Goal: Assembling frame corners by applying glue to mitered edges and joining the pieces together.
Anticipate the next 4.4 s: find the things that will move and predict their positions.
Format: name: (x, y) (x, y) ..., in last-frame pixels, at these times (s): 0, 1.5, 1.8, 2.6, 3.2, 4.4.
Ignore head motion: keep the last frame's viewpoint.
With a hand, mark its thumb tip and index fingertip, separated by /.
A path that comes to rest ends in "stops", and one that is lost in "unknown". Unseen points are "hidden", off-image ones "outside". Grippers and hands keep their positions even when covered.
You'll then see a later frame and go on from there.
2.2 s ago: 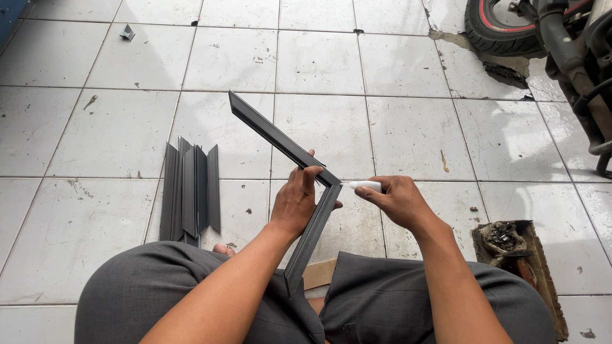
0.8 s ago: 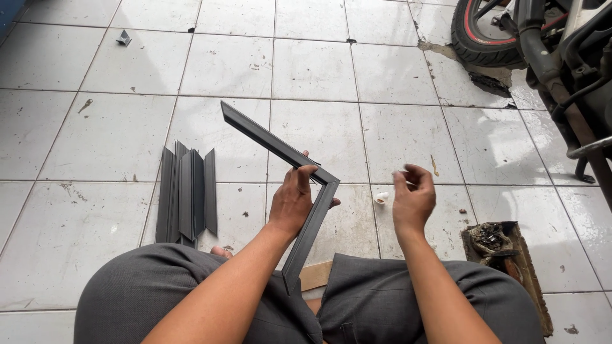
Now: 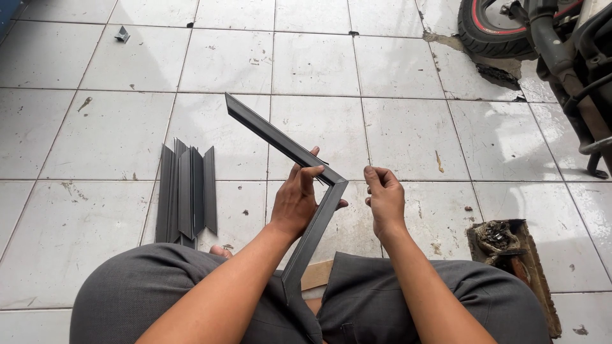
L-shaped dark gray frame corner: (310, 161) (317, 183) (315, 184) (312, 183) (310, 191) (302, 214)
left hand: (316, 190)/(323, 172) (305, 161)/(294, 162) (299, 167)/(300, 172) (286, 164)/(276, 177) (291, 173)/(302, 191) (170, 141)/(190, 138)
right hand: (369, 167)/(365, 173) (365, 168)/(344, 176) (358, 171)/(339, 180) (336, 209)/(324, 192) (333, 202)/(330, 220) (168, 233)/(157, 233)

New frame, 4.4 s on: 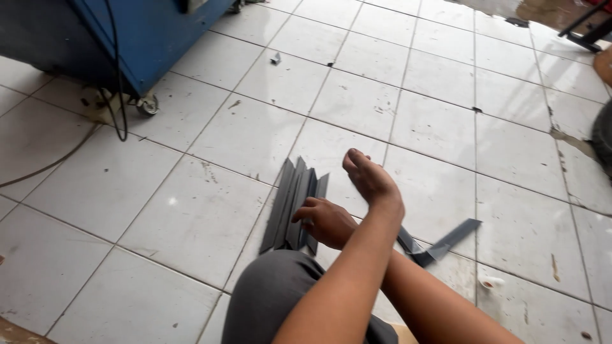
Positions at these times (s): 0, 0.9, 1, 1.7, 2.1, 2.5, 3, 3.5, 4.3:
long dark gray mitered strip: hidden (361, 169) (376, 193) (381, 159) (367, 158) (364, 157) (375, 159) (401, 223) (404, 221)
short dark gray mitered strip: hidden hidden hidden hidden (272, 197) (272, 202) (360, 161) (384, 208) (462, 268)
left hand: (350, 152)/(354, 153) (399, 130)/(403, 126) (392, 148)/(393, 151) (394, 158)/(392, 154) (359, 143)/(361, 145) (358, 144)/(370, 142) (401, 152)/(377, 157) (400, 182)/(386, 189) (435, 285)/(455, 264)
right hand: (307, 226)/(297, 222) (382, 188)/(375, 174) (419, 207)/(403, 195) (371, 219)/(370, 209) (263, 224)/(248, 217) (256, 229)/(250, 222) (365, 186)/(361, 169) (433, 265)/(428, 256) (435, 256)/(428, 254)

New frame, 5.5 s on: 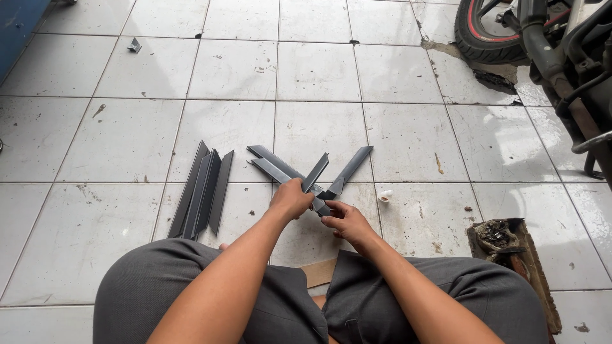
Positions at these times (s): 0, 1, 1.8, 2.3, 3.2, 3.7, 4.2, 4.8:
L-shaped dark gray frame corner: (319, 191) (319, 191) (319, 191) (319, 191) (319, 191) (322, 185) (316, 176) (316, 176)
long dark gray mitered strip: (289, 183) (281, 194) stops
short dark gray mitered strip: (312, 177) (322, 179) (317, 160) (319, 162) (343, 166) (350, 177) (345, 172) (345, 172)
left hand: (306, 197)/(305, 196) (313, 185)/(314, 184) (325, 183)/(319, 176) (317, 187)/(315, 178) (322, 177)/(323, 179) (321, 206)/(320, 201) (322, 215)/(324, 202) (327, 214)/(327, 202)
right hand: (321, 222)/(325, 204) (334, 202)/(338, 216) (339, 193)/(335, 194) (332, 209)/(332, 197) (334, 203)/(335, 197) (348, 201)/(348, 200) (347, 200)/(351, 203) (344, 201)/(346, 212)

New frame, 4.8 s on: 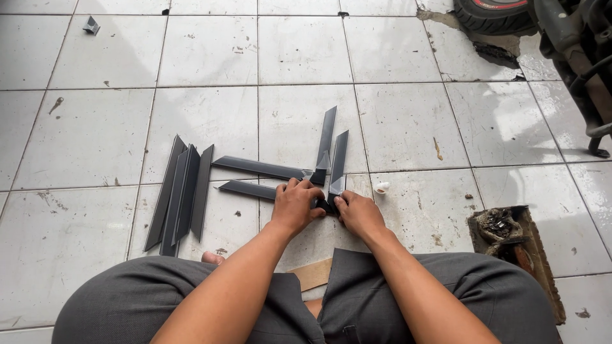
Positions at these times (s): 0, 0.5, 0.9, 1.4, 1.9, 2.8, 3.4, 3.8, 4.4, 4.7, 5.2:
small white glue bottle: (382, 188) (382, 188) (382, 188) (382, 188) (382, 188) (382, 188) (382, 188) (382, 188) (375, 185) (355, 207) (342, 225)
left hand: (320, 213)/(320, 200) (321, 214)/(320, 201) (320, 212)/(320, 200) (320, 213)/(319, 200) (320, 214)/(319, 201) (318, 211)/(331, 196) (317, 210)/(330, 203) stops
right hand: (339, 201)/(340, 211) (336, 201)/(340, 209) (335, 200)/(339, 209) (335, 200)/(339, 209) (334, 201)/(337, 210) (329, 210)/(336, 216) (326, 212)/(333, 223) (397, 195)/(401, 188) (370, 194)/(372, 182) (350, 215)/(354, 209) (345, 235)/(352, 231)

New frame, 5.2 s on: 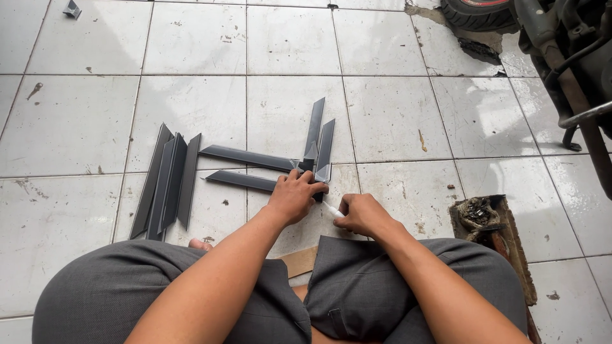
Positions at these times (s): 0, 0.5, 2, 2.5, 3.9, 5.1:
small white glue bottle: (335, 211) (333, 213) (333, 212) (334, 211) (366, 184) (372, 181)
right hand: (338, 222)/(345, 218) (337, 222)/(344, 219) (332, 220)/(344, 219) (331, 219)/(345, 219) (364, 190)/(371, 183) (328, 207)/(339, 202)

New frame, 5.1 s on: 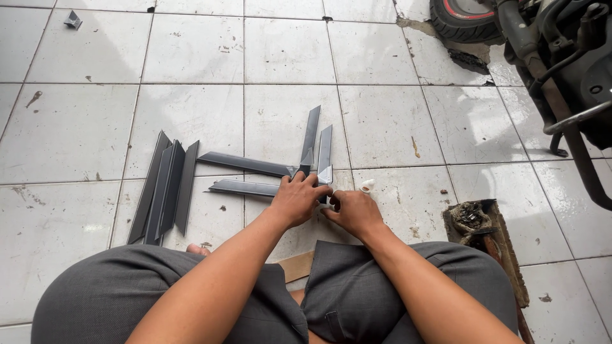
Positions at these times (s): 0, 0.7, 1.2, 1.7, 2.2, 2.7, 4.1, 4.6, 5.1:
long dark gray mitered strip: (266, 190) (266, 192) (266, 189) (266, 190) (266, 190) (265, 188) (271, 200) (270, 204) (291, 128)
short dark gray mitered strip: (325, 161) (322, 160) (323, 158) (323, 157) (322, 158) (322, 157) (330, 162) (334, 176) (370, 169)
left hand: (315, 200)/(325, 192) (314, 199)/(327, 189) (313, 196)/(326, 187) (314, 197)/(326, 187) (315, 195)/(326, 186) (315, 194)/(326, 185) (325, 199)/(331, 173) (313, 198)/(293, 211) (311, 168)/(302, 161)
right hand: (325, 211)/(335, 206) (330, 206)/(331, 204) (339, 204)/(341, 215) (330, 205)/(333, 204) (335, 203)/(334, 206) (333, 204)/(335, 206) (347, 181)/(336, 190) (330, 192)/(329, 194) (332, 190)/(334, 183)

